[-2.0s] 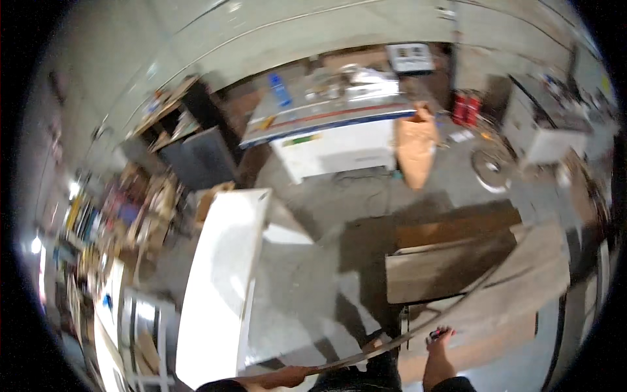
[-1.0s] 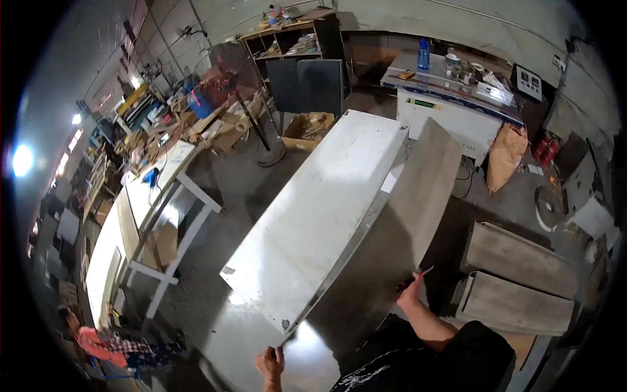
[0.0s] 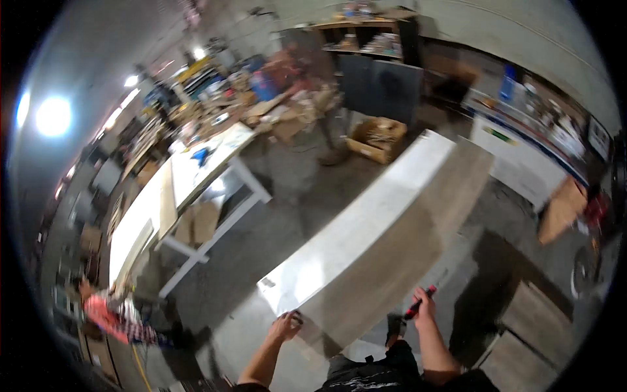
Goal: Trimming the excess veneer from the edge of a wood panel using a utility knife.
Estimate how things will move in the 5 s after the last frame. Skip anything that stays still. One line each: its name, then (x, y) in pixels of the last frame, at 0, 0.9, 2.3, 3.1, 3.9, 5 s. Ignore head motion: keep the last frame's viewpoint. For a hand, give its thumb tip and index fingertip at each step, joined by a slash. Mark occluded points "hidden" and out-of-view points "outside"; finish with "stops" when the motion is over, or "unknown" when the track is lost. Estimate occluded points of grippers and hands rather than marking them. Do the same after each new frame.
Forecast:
long gray-brown wood panel: (400, 255) (352, 293) (323, 300) (316, 301) (331, 291) (342, 288)
red and black utility knife: (419, 304) (352, 355) (299, 376) (312, 377) (339, 344) (329, 332)
left hand: (301, 325)/(295, 312) (285, 336)/(283, 320) (294, 324)/(290, 307) (293, 324)/(289, 306) (301, 325)/(295, 305) (303, 354)/(297, 335)
right hand: (420, 289)/(417, 289) (345, 348)/(352, 345) (298, 380)/(303, 373) (311, 381)/(317, 376) (331, 347)/(337, 343) (324, 336)/(327, 335)

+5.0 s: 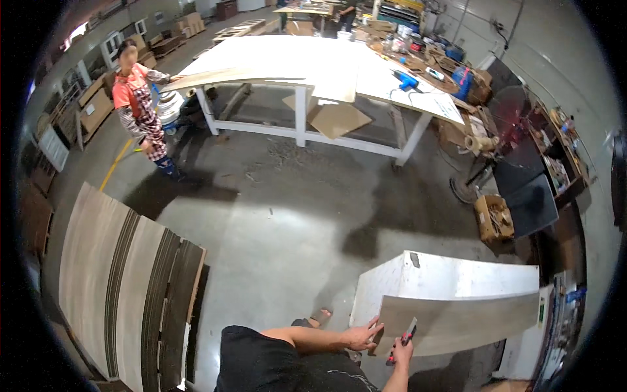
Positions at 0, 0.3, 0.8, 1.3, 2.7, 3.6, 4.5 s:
long gray-brown wood panel: (465, 323) (464, 323) (466, 321) (462, 329) (459, 340) (474, 322) (468, 334)
red and black utility knife: (405, 339) (404, 340) (404, 340) (378, 377) (354, 382) (391, 370) (386, 375)
left hand: (374, 344)/(382, 323) (373, 345)/(382, 325) (377, 340)/(385, 317) (382, 320)/(384, 300) (362, 332)/(371, 313) (392, 313)/(412, 308) (379, 318)/(401, 318)
right hand: (397, 339)/(398, 340) (398, 338)/(399, 341) (398, 339)/(401, 340) (378, 369)/(380, 371) (356, 376)/(354, 378) (384, 366)/(392, 370) (378, 366)/(382, 371)

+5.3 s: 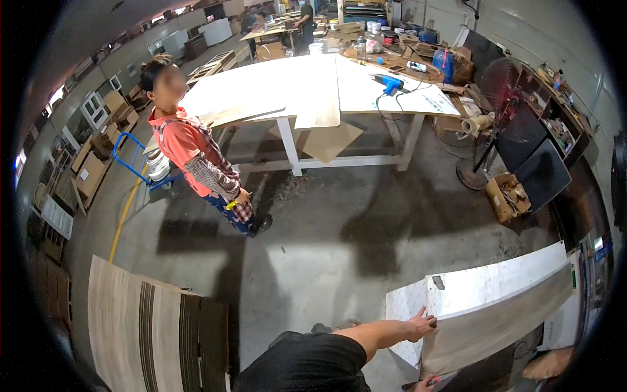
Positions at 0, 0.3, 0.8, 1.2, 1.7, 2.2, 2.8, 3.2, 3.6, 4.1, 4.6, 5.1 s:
long gray-brown wood panel: (505, 323) (508, 320) (500, 326) (497, 326) (488, 328) (503, 321) (492, 324) (481, 331) (482, 330) (495, 327) (509, 321) (524, 312)
red and black utility knife: (431, 380) (431, 381) (425, 382) (427, 379) (418, 380) (421, 378) (413, 382) (410, 383) (456, 370) (476, 364) (489, 333) (494, 327)
left hand: (416, 335)/(436, 329) (417, 335)/(436, 328) (414, 337)/(431, 331) (412, 338)/(429, 331) (414, 336)/(429, 333) (421, 333)/(438, 324) (452, 324)/(461, 309) (451, 326)/(462, 311) (451, 326)/(462, 312) (449, 329)/(461, 314) stops
right hand: (429, 373)/(431, 376) (429, 372)/(430, 378) (429, 371)/(430, 375) (427, 370)/(428, 374) (425, 373)/(426, 372) (423, 371)/(423, 371) (416, 382)/(414, 382) (408, 381)/(413, 383) (457, 366)/(457, 368) (478, 361)/(476, 363) (489, 332)/(495, 331) (494, 326)/(503, 325)

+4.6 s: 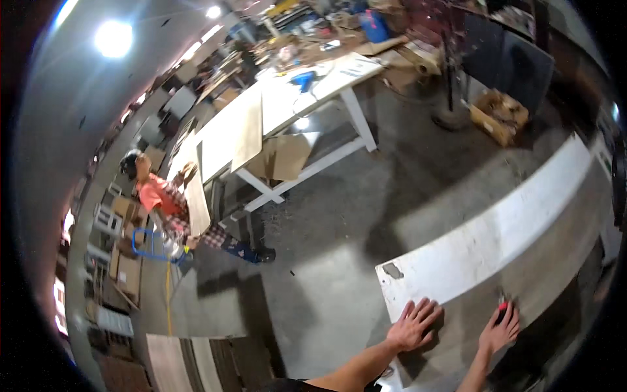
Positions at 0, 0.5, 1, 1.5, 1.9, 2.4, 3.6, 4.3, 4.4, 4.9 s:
long gray-brown wood panel: (524, 289) (541, 272) (531, 277) (522, 286) (524, 283) hidden (522, 287) stops
left hand: (431, 330)/(440, 304) (432, 329)/(439, 304) (427, 319)/(427, 298) stops
right hand: (500, 311)/(511, 305) (501, 304)/(516, 298) (492, 307)/(504, 296) (495, 304)/(506, 294) stops

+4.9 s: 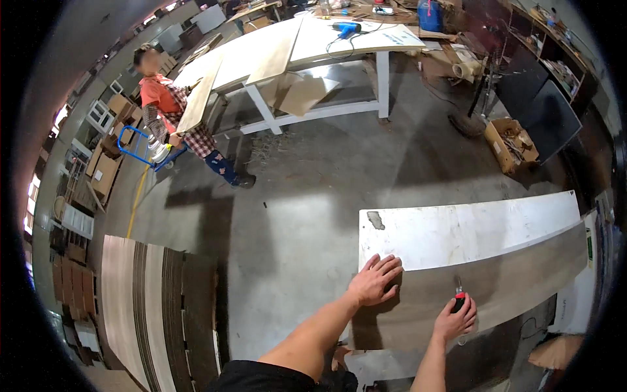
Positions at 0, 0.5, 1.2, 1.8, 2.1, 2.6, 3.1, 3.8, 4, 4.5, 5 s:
long gray-brown wood panel: (490, 291) (487, 296) (486, 296) (484, 295) (486, 293) (490, 289) (509, 280) (516, 277) (550, 264) (573, 259) (576, 249)
red and black utility knife: (459, 299) (459, 305) (416, 356) (475, 337) (505, 325) (526, 311) (557, 293) (580, 279) (577, 274) (585, 274) (587, 267)
right hand: (456, 301)/(470, 296) (455, 307)/(468, 303) (414, 355)/(421, 357) (476, 335)/(475, 338) (507, 323)/(504, 327) (527, 309)/(525, 313) (560, 289)/(558, 294) (582, 276)/(579, 279) (580, 272)/(578, 274) (585, 273)/(585, 272) (586, 268)/(587, 263)

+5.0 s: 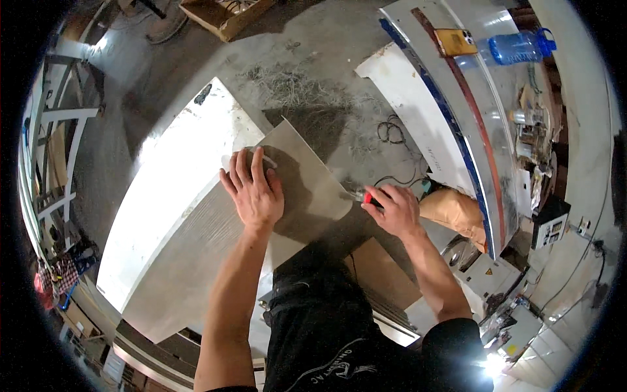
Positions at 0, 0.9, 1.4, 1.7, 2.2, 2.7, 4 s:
long gray-brown wood panel: (223, 250) (199, 260) (206, 253) (207, 254) (203, 262) (201, 260) (200, 255)
red and black utility knife: (370, 199) (376, 167) (317, 117) (315, 112) (306, 101) (313, 108) (324, 137)
left hand: (269, 171)/(259, 149) (273, 173)/(248, 152) (250, 171)/(225, 159) stops
right hand: (366, 203)/(370, 186) (362, 153)/(360, 155) (309, 136)/(307, 124) (310, 119)/(299, 111) (311, 105)/(298, 96) (322, 100)/(318, 96) (300, 128)/(310, 133)

